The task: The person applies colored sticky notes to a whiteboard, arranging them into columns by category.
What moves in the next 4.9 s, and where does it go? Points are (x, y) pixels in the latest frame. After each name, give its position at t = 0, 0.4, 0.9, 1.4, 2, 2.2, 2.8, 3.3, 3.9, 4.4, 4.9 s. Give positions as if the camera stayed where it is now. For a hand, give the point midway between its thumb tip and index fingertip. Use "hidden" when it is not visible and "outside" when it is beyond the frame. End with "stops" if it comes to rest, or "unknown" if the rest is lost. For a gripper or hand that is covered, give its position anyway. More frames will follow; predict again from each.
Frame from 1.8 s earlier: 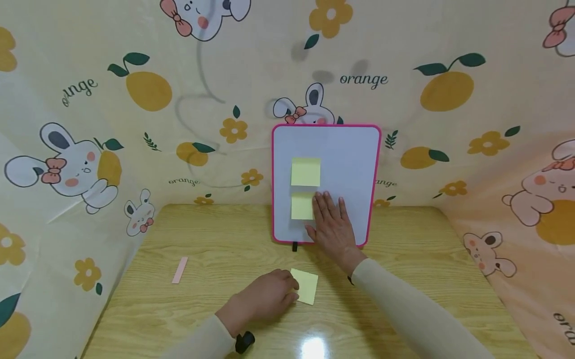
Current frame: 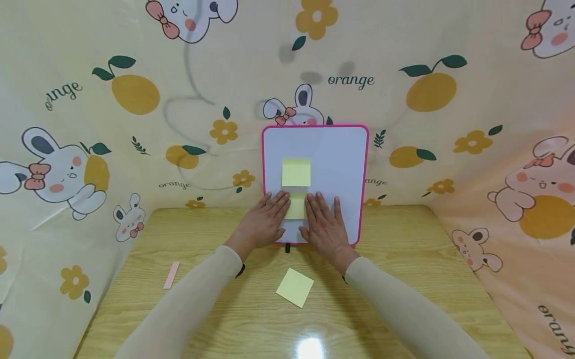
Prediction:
yellow square sticky note pad: (295, 287) (295, 287) (295, 287) (295, 287) (295, 287) (295, 287) (295, 287) (295, 287) (295, 287) (294, 286) (287, 275)
right hand: (309, 214) (301, 212) (312, 212) (311, 213) (298, 213) (307, 212) (310, 229) (316, 237) (314, 283) (308, 289) (300, 279)

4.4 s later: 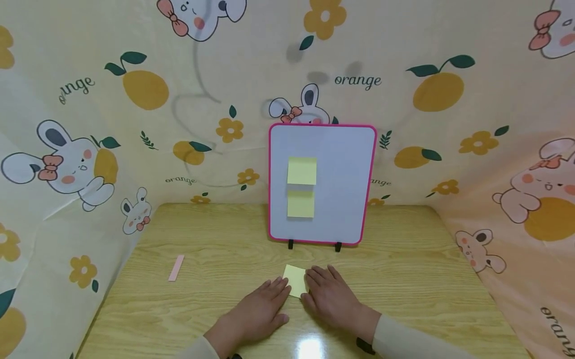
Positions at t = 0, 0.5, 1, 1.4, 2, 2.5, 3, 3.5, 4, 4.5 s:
yellow square sticky note pad: (296, 281) (289, 271) (290, 268) (290, 266) stops
narrow pink sticky note pad: (176, 267) (176, 267) (176, 267) (176, 267) (176, 267) (176, 267) (176, 265) (184, 266) (209, 274) (249, 285)
right hand: (309, 285) (301, 275) stops

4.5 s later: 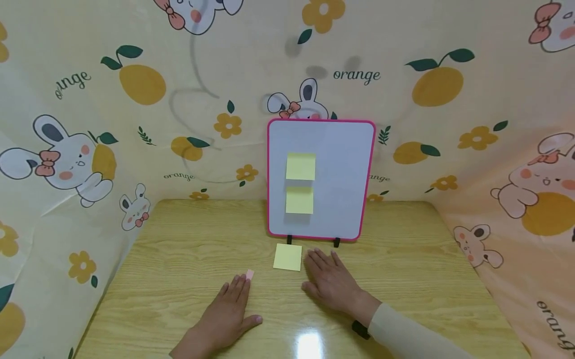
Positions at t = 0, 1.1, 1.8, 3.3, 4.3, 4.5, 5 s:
narrow pink sticky note pad: (248, 280) (318, 281) (327, 272) stops
left hand: (261, 298) (330, 299) (332, 296) (327, 282) unknown
right hand: (310, 269) (328, 281) (334, 267) (334, 284) stops

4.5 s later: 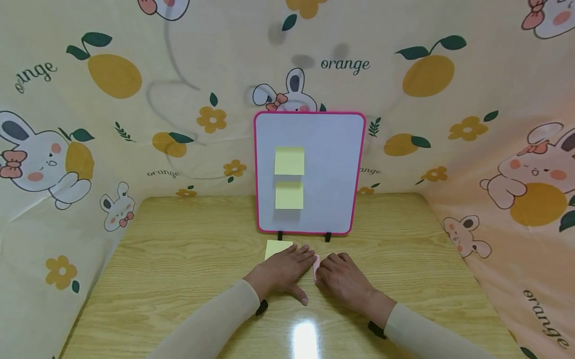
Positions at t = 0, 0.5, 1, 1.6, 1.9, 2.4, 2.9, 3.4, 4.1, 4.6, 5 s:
single pink sticky strip: hidden hidden (317, 264) (316, 264) (317, 263) (316, 264) (317, 263) (318, 261) (322, 252) (322, 248) (325, 236)
right hand: (325, 277) (325, 275) (328, 270) (331, 269) (331, 269) (330, 268) (330, 268) (331, 261) (334, 248) (336, 240) (337, 236)

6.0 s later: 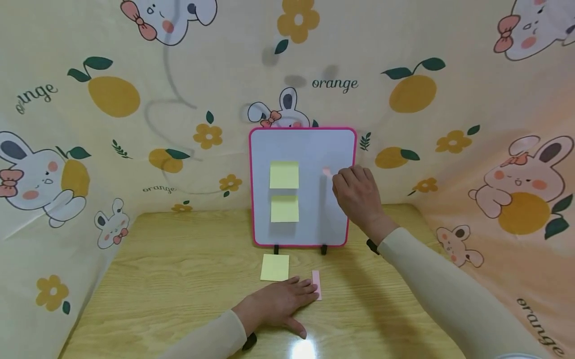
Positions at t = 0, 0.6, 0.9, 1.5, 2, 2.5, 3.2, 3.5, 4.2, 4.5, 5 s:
right hand: (344, 182) (342, 177) (340, 178) (335, 185) (331, 192) stops

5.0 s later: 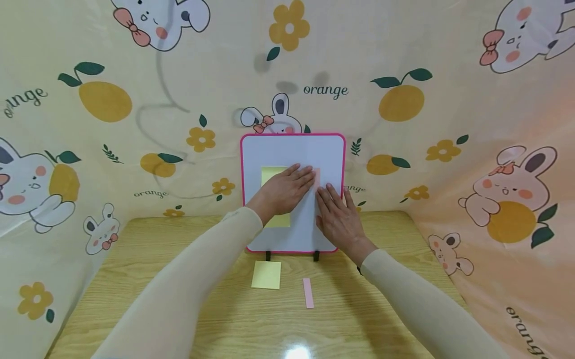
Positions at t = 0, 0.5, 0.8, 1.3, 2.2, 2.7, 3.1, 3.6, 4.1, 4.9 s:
left hand: (314, 188) (313, 184) (313, 182) (314, 183) (313, 196) (310, 206) (305, 227) (303, 263) (303, 289) unknown

